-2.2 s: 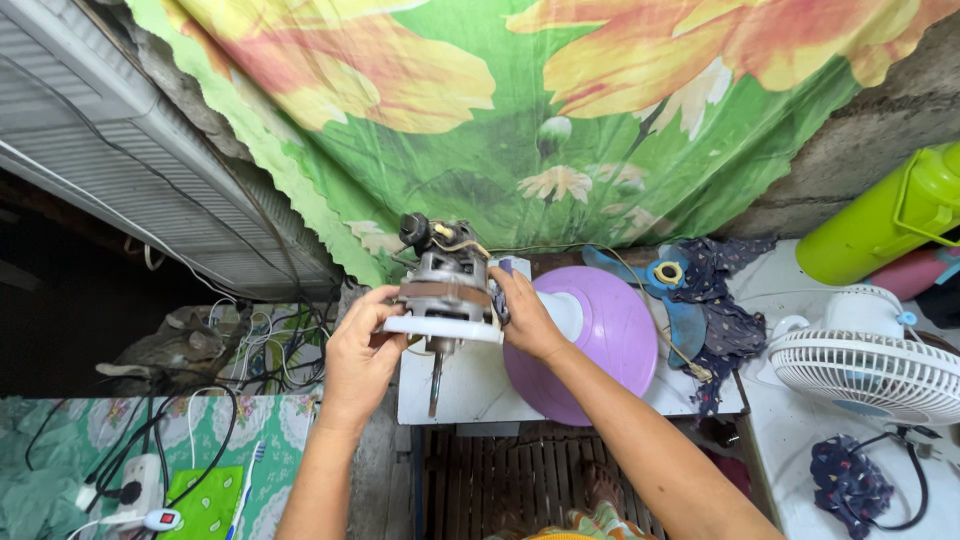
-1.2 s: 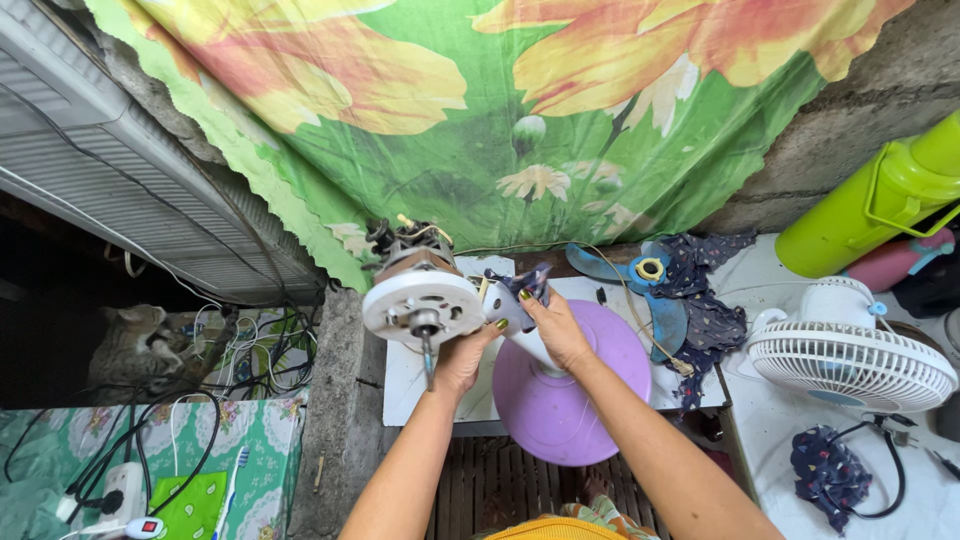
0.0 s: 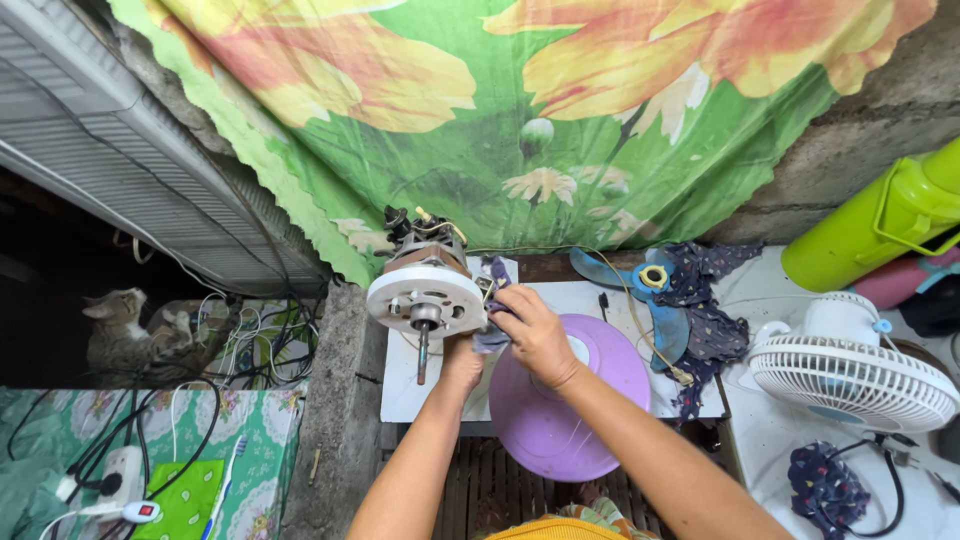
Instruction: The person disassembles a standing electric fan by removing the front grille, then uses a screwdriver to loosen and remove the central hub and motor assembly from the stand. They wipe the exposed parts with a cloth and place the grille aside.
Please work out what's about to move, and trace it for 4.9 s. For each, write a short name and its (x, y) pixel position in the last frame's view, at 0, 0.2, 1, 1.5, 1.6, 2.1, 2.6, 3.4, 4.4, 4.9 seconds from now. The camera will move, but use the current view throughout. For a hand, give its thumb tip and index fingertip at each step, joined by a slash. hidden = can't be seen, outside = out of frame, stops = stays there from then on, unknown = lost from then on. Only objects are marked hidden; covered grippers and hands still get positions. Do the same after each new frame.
fan stand with purple base and exposed motor: (492, 327) (517, 329) (521, 327) (516, 335) (517, 334) (516, 323) (514, 322) (526, 315) (543, 304) (529, 314)
small dark patterned wiping cloth: (498, 280) (496, 280) (514, 259) (505, 283) (508, 279) (552, 272) (545, 268) (555, 269) (568, 270) (580, 270)
left hand: (497, 322)/(489, 299) (504, 324)/(490, 299) (511, 326)/(492, 298) (506, 323)/(494, 296) (506, 325)/(496, 297) (517, 310)/(512, 290) (515, 311)/(517, 285) (527, 312)/(520, 300) (542, 314)/(510, 282) (510, 326)/(500, 295)
right hand: (515, 315)/(499, 301) (520, 299)/(502, 281) (526, 294)/(516, 274) (506, 323)/(500, 276) (506, 317)/(500, 277) (545, 300)/(542, 268) (551, 297)/(542, 268) (571, 292)/(557, 262) (571, 294)/(561, 290) (562, 287)/(548, 291)

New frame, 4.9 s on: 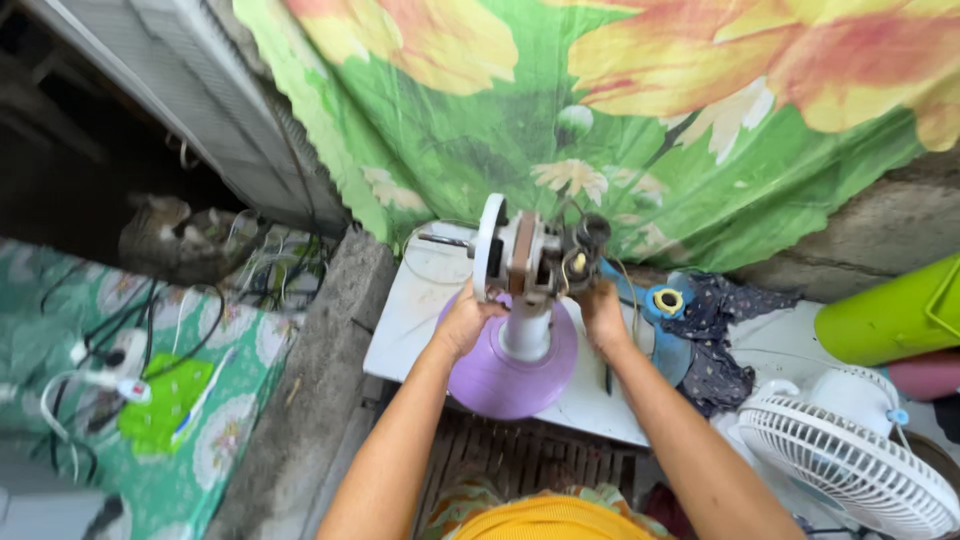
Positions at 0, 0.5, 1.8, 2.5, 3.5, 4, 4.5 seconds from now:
fan stand with purple base and exposed motor: (528, 312) (506, 321) (497, 317) (506, 306) (501, 316) (506, 319) (503, 305)
small dark patterned wiping cloth: (591, 282) (565, 316) (605, 307) (554, 278) (580, 312) (574, 314) (532, 324)
left hand: (505, 319)/(504, 286) (496, 317)/(492, 270) (481, 328)/(478, 271) (486, 321)/(477, 268) (494, 322)/(486, 272) (489, 322)/(486, 283) (497, 339)/(497, 324)
right hand: (568, 294)/(554, 294) (556, 319)/(553, 311) (578, 309)/(576, 298) (581, 302)/(576, 277) (586, 320)/(585, 301) (555, 321)/(555, 304) (528, 328)/(528, 320)

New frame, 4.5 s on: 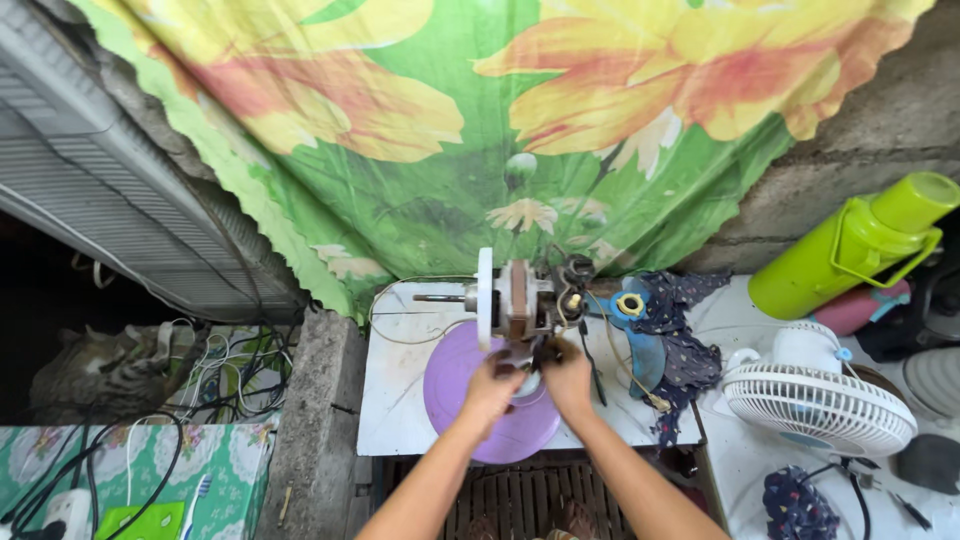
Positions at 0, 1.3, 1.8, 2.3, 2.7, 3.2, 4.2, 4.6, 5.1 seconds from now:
fan stand with purple base and exposed motor: (519, 342) (519, 350) (512, 345) (515, 351) (511, 339) (528, 327) (540, 332) (540, 332) (534, 338)
small dark patterned wiping cloth: (546, 353) (490, 322) (493, 316) (479, 332) (483, 307) (517, 292) (523, 333) (532, 349) hidden
left hand: (521, 376)/(515, 361) (481, 321)/(489, 314) (490, 318)/(496, 309) (485, 335)/(494, 327) (487, 319)/(490, 305) (516, 317)/(516, 309) (518, 342)/(523, 346) (525, 355)/(531, 339) (536, 337)/(528, 289)
right hand: (543, 357)/(540, 349) (555, 353)/(556, 346) (512, 339)/(551, 305) (510, 342)/(515, 309) (574, 301)/(568, 288) (557, 349)/(558, 325) (550, 347)/(549, 338) (568, 357)/(567, 348) (565, 334)/(567, 327)

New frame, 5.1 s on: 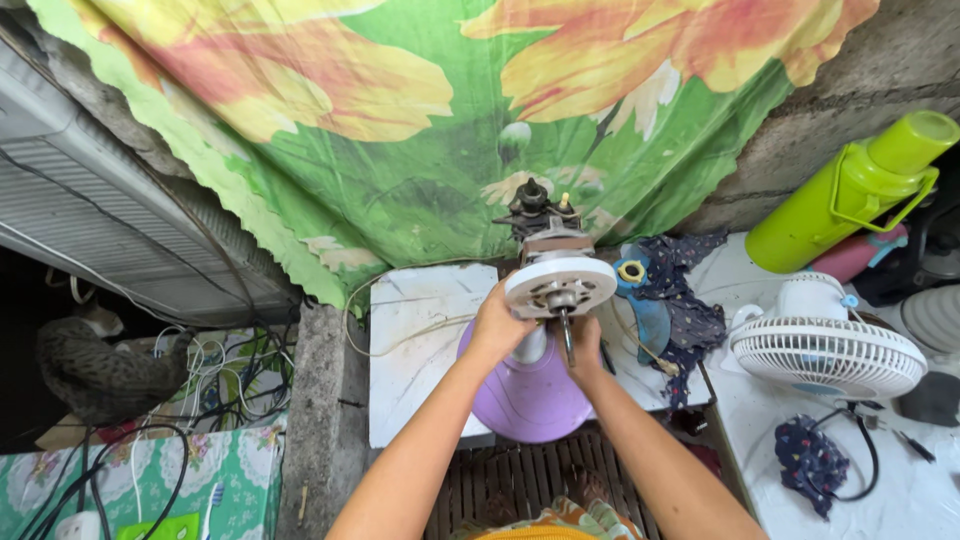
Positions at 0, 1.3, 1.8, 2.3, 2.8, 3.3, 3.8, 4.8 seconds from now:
fan stand with purple base and exposed motor: (537, 322) (524, 327) (528, 335) (528, 335) (523, 322) (510, 307) (498, 324) (498, 324)
small dark patterned wiping cloth: hidden (553, 333) (557, 309) (554, 305) (586, 300) (541, 311) (453, 427) outside
left hand: (536, 322)/(523, 275) (496, 406)/(475, 373) (455, 467)/(426, 444) (466, 481)/(439, 457) (501, 392)/(478, 361) (520, 325)/(493, 293) (455, 439)/(415, 426) outside
right hand: (561, 315)/(563, 308) (545, 340)/(555, 324) (549, 313)/(549, 305) (546, 310)/(544, 298) (565, 309)/(559, 298) (531, 318)/(524, 307) (458, 442)/(449, 448) outside

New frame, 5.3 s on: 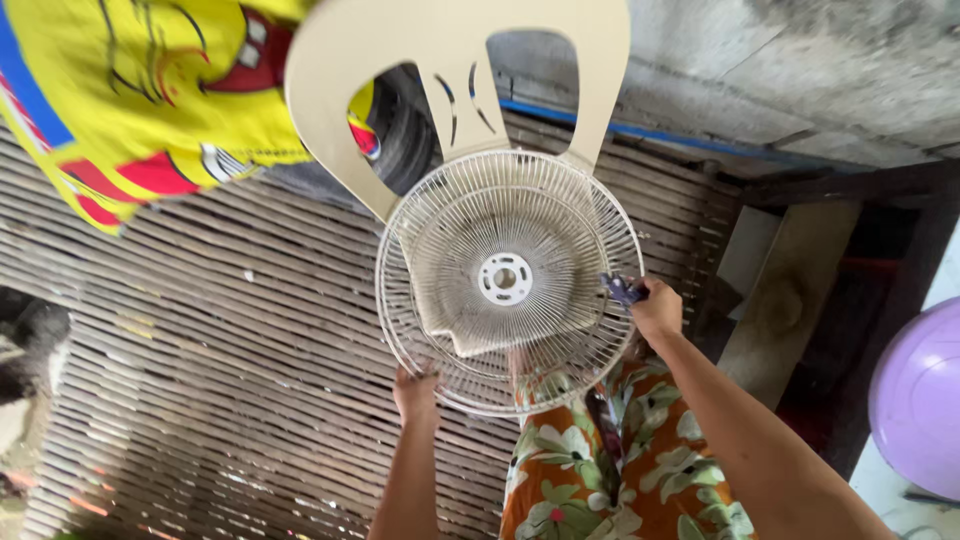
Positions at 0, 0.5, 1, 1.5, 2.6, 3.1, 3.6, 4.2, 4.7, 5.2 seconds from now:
fan stand with purple base and exposed motor: (922, 402) (922, 402) (922, 402) (922, 402) (922, 402) (922, 402) (922, 402) outside outside outside
small dark patterned wiping cloth: (622, 289) (733, 318) (848, 479) outside outside outside outside outside outside outside
large round wire fan grille: (506, 278) (590, 276) (762, 299) (802, 479) outside outside outside stops
left hand: (436, 373)/(412, 350) (496, 372)/(478, 342) (600, 284)/(613, 245) (654, 371)/(673, 357) outside/(920, 539) outside outside outside outside outside
right hand: (640, 303)/(635, 288) (750, 340)/(752, 321) (836, 507)/(861, 496) outside outside outside outside outside (942, 405)/outside (959, 394)/outside

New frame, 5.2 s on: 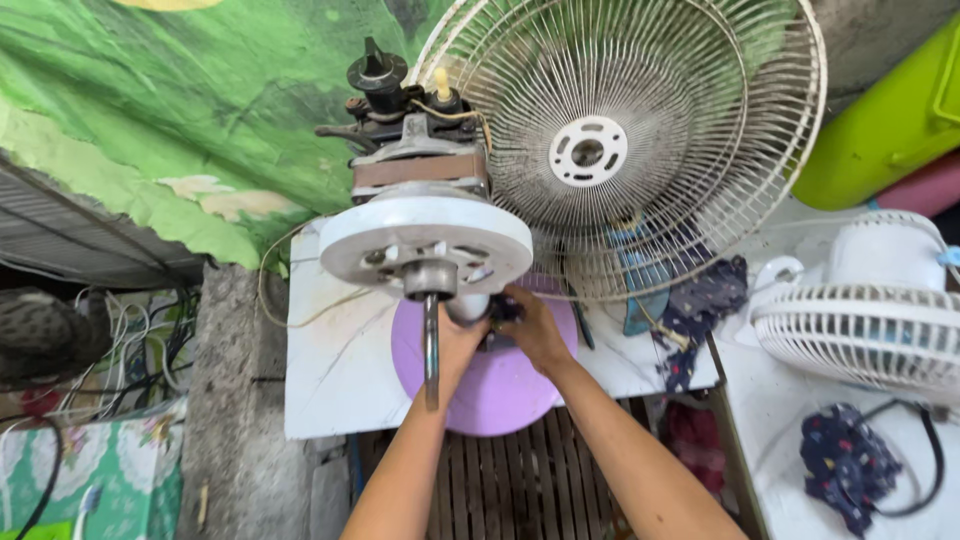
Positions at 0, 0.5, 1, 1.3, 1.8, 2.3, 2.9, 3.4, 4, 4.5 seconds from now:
fan stand with purple base and exposed motor: (462, 305) (456, 281) (455, 330) (449, 324) (452, 327) (407, 335) (418, 336) (435, 327) (449, 303) (447, 310)
small dark patterned wiping cloth: (502, 312) (489, 328) (501, 335) (510, 376) (508, 333) (529, 311) (563, 322) (556, 299) (551, 266) (556, 301)
left hand: (490, 319)/(456, 291) (489, 316)/(456, 274) (483, 332)/(446, 289) (484, 318)/(445, 270) (487, 321)/(446, 275) (445, 328)/(417, 286) (456, 328)/(424, 282) (468, 319)/(437, 276) (482, 298)/(445, 258) (481, 304)/(447, 260)
right hand: (494, 334)/(496, 293) (501, 324)/(501, 300) (516, 341)/(514, 333) (517, 361)/(519, 350) (526, 341)/(514, 325) (542, 325)/(527, 311) (578, 314)/(571, 299) (570, 299)/(559, 290) (566, 270)/(553, 260) (569, 298)/(560, 275)

